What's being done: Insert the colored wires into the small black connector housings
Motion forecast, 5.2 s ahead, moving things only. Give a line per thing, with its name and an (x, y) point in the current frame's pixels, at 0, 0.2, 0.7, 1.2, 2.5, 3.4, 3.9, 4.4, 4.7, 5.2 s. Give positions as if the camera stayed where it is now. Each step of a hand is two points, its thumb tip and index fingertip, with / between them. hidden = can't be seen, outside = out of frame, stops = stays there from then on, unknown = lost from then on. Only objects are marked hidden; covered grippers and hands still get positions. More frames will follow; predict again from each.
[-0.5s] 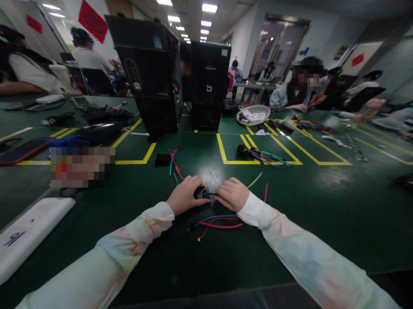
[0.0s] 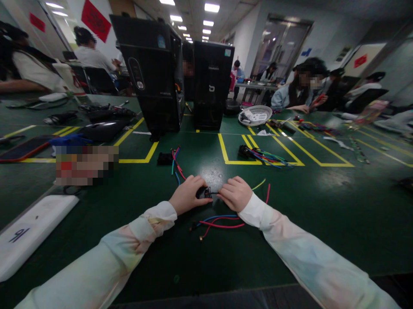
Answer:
yellow-green wire: (254, 189) (245, 174) (250, 176) (254, 189) (248, 178) (250, 182) (251, 184) (254, 194) (258, 197) hidden
right hand: (218, 195)/(222, 195) (217, 190)/(218, 190) (217, 190)/(219, 190) (218, 196)/(223, 197) (217, 192)/(224, 193) (218, 194)/(223, 194) (217, 189)/(220, 190) (218, 199)/(218, 198) (219, 201)/(217, 198) (211, 220)/(213, 216)

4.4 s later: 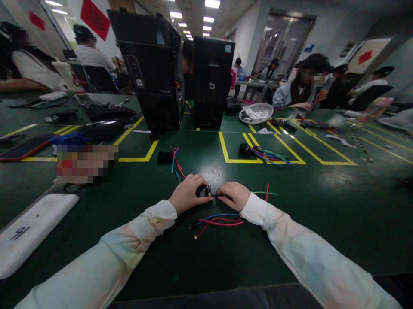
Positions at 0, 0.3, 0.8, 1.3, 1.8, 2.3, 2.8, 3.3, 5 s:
small black connector housing: (205, 191) (205, 191) (205, 192) (204, 191) (205, 191) (205, 192) (206, 193) (191, 158) (186, 158)
bunch of loose colored wires: (217, 220) (217, 220) (221, 217) (227, 215) (224, 219) (225, 219) (229, 222) (229, 216) (226, 200)
left hand: (211, 199)/(206, 188) (210, 199)/(207, 188) (212, 199)/(207, 188) (212, 199)/(207, 188) (213, 199)/(207, 188) (212, 199)/(207, 188) (212, 201)/(210, 188) (197, 163)/(196, 154) (182, 174)/(184, 171)
right hand: (218, 198)/(218, 197) (219, 199)/(217, 196) (211, 218)/(213, 214) (231, 220)/(229, 215) (223, 222)/(220, 220) (226, 224)/(221, 219) (228, 226)/(224, 223) (228, 217)/(221, 213) (230, 201)/(227, 198)

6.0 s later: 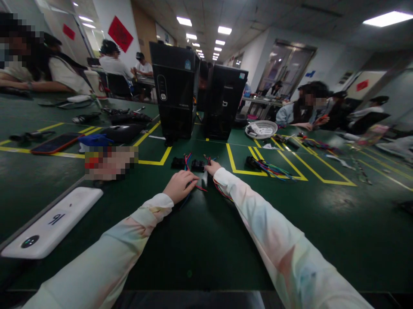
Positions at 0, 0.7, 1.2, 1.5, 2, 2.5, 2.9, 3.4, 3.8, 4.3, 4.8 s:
bunch of loose colored wires: (240, 182) (224, 182) stops
black connector with red and blue wires: (253, 164) (253, 164) (253, 162) (251, 162) (252, 162) (213, 210) (214, 213) (213, 211) (213, 203) (215, 195) (216, 200)
left hand: (197, 182)/(199, 180) (199, 183)/(202, 182) (201, 186)/(206, 184) (202, 187)/(207, 184) (203, 189)/(208, 186) (202, 186)/(205, 182) (208, 195)/(212, 190) (218, 223)/(220, 200) (214, 214)/(216, 191) (214, 201)/(219, 187) (213, 183)/(224, 189)

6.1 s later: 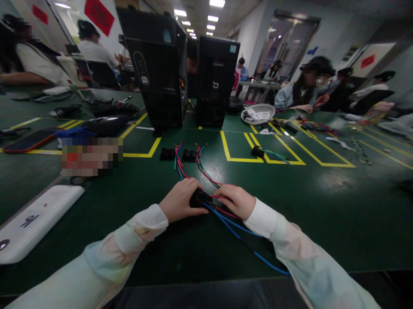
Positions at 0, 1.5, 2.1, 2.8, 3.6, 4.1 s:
left hand: (208, 212)/(204, 192) (214, 214)/(205, 200) (212, 215)/(204, 201) stops
right hand: (219, 199)/(214, 200) (251, 205)/(247, 204) (223, 203)/(226, 202) (225, 203)/(225, 205) (226, 203)/(223, 203) (288, 160)/(253, 147)

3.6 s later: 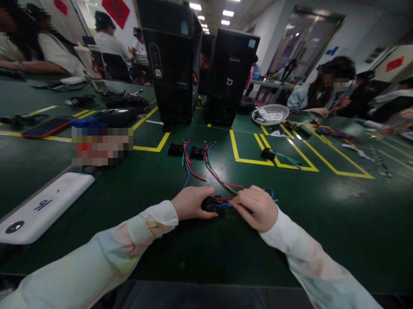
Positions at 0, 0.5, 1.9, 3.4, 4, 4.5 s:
right hand: (236, 205)/(232, 205) (311, 166)/(270, 148) (235, 205)/(237, 203) (228, 204)/(227, 205) (229, 204)/(225, 205) (230, 205)/(223, 204)

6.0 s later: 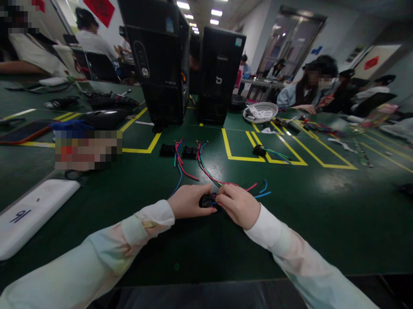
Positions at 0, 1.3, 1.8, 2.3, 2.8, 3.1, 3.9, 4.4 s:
left hand: (215, 211)/(209, 198) (215, 210)/(207, 200) (215, 210)/(208, 200) (215, 209)/(207, 199) (215, 209)/(207, 200) (215, 209)/(206, 199) (215, 207)/(208, 198) (216, 199)/(210, 191)
right hand: (219, 201)/(218, 203) (219, 203)/(219, 204) (220, 203)/(218, 204) (220, 204)/(219, 205) (220, 203)/(216, 201) (220, 202)/(217, 202) (219, 199)/(216, 199) (220, 192)/(217, 194)

